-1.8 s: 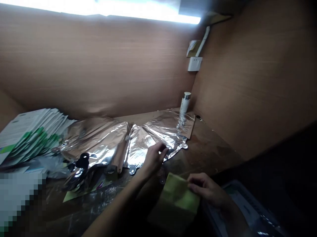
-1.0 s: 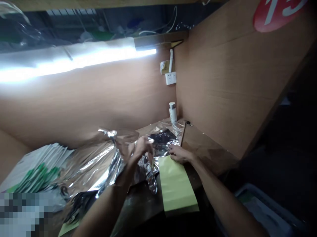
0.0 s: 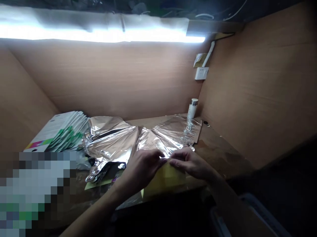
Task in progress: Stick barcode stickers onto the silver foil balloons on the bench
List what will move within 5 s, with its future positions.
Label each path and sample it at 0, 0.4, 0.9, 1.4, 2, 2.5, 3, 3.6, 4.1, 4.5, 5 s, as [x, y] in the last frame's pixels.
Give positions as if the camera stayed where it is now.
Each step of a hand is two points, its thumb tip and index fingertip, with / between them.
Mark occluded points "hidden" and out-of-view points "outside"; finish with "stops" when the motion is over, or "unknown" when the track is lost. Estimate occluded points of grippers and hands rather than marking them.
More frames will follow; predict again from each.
yellow barcode sticker sheet: [163, 179] [153, 182] [166, 209] [175, 195] [201, 192] [193, 177] [192, 171] [179, 196] [167, 196] [165, 198] [170, 192]
silver foil balloon: [166, 137] [166, 137] [166, 137] [166, 137] [164, 138] [163, 137] [114, 139] [111, 142] stops
left hand: [165, 160]/[163, 157] [151, 164]/[149, 171] [173, 202]/[172, 200] [179, 164]/[178, 165] [187, 140]/[183, 142] [184, 135]/[180, 138] [102, 130]/[98, 133] [160, 168]/[167, 173] [163, 188]/[155, 163] [162, 197]/[166, 174] [162, 197]/[162, 191]
right hand: [173, 162]/[171, 164] [167, 173]/[157, 168] [164, 160]/[167, 161] [188, 188]/[190, 193] [209, 178]/[208, 181] [190, 150]/[189, 152] [188, 153]/[186, 153] [187, 179]/[180, 180] [182, 187]/[176, 176] [172, 190]/[173, 196] [173, 182]/[173, 181]

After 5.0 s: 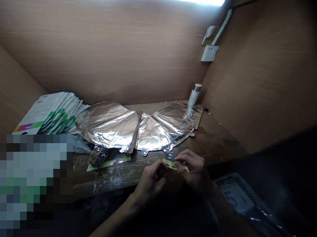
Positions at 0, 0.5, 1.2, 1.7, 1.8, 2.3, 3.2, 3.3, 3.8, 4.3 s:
yellow barcode sticker sheet: [173, 172] [171, 173] [169, 174] [167, 176] [169, 178] [160, 177] [170, 185] [170, 184] [182, 183] [202, 199]
small barcode sticker: [185, 168] [182, 167] [180, 153] [168, 167] [171, 161] [160, 164] [167, 148] [167, 147] hidden hidden
left hand: [165, 177]/[165, 172] [163, 177]/[160, 171] [161, 179]/[164, 173] [160, 183]/[168, 169] [159, 183]/[167, 170] [162, 180]/[167, 172] [159, 188]/[167, 176] [158, 188]/[167, 176] [170, 157]/[171, 147] [171, 167]/[173, 152]
right hand: [177, 164]/[177, 163] [177, 158]/[178, 162] [180, 155]/[180, 158] [171, 163]/[170, 163] [174, 158]/[173, 160] [164, 173]/[160, 167] [164, 146]/[170, 149] [165, 146]/[170, 148] [188, 178]/[188, 181] [208, 195]/[206, 198]

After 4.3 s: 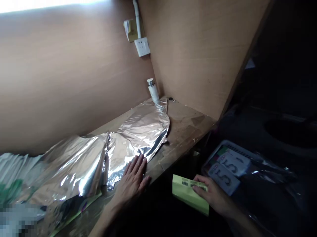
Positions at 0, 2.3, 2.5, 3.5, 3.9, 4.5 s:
yellow barcode sticker sheet: [190, 194] hidden [187, 164] [178, 186] [173, 170] [163, 182]
silver foil balloon: [139, 135] [146, 133] [144, 142] [138, 140] [85, 151] [56, 180]
left hand: [148, 178]/[147, 160] [173, 141]/[168, 138] [167, 146]/[167, 149] [164, 145]/[157, 146] [65, 143]/[60, 150] [92, 180]/[91, 177]

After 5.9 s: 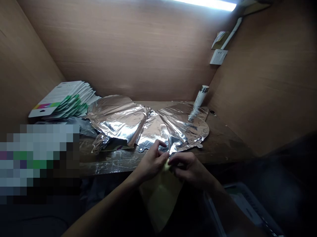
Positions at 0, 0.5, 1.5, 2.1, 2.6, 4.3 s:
yellow barcode sticker sheet: [161, 194] [159, 197] [163, 200] [144, 191] [168, 196] [200, 169]
left hand: [170, 154]/[167, 150] [168, 155]/[166, 150] [166, 157]/[164, 151] [162, 191]/[165, 162] [160, 181]/[164, 160] unknown
right hand: [175, 170]/[169, 169] [177, 173]/[176, 174] [175, 177]/[168, 173] [166, 151]/[164, 152] [171, 159]/[173, 156] [199, 156]/[197, 157]

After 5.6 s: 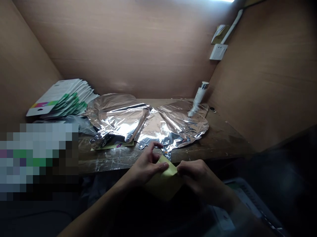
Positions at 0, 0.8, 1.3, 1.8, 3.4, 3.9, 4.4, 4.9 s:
yellow barcode sticker sheet: [165, 180] [164, 179] [174, 190] hidden [194, 161] [177, 177] [162, 179] [156, 184]
silver foil balloon: [172, 126] [172, 126] [172, 126] [172, 126] [119, 110] [117, 116] stops
small barcode sticker: hidden [174, 170] [178, 148] [171, 146] hidden hidden hidden hidden
left hand: [169, 165]/[163, 149] [165, 162]/[162, 146] [166, 169]/[169, 169] [166, 167]/[170, 164] [122, 93]/[112, 92] [178, 166]/[179, 157] [164, 163]/[171, 159] [163, 163]/[168, 162]
right hand: [181, 176]/[178, 179] [178, 173]/[173, 167] [177, 149]/[177, 150] [171, 154]/[172, 149] [198, 147]/[197, 147] [186, 166]/[183, 164] [178, 172]/[176, 174] [175, 176]/[171, 177]

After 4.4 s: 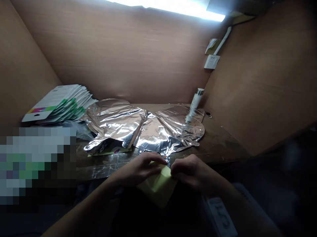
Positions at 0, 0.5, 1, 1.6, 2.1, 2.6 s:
yellow barcode sticker sheet: [159, 186] [154, 191] [151, 193] [137, 185] [135, 187] [172, 178]
left hand: [162, 169]/[168, 165] [161, 169]/[166, 168] [160, 169]/[165, 168] [167, 188]/[166, 187] [168, 189]/[166, 187] [171, 160]/[174, 160]
right hand: [175, 178]/[173, 180] [173, 182]/[169, 183] [174, 180]/[172, 185] [168, 149]/[167, 149] [166, 156]/[161, 154] [179, 171]/[178, 169]

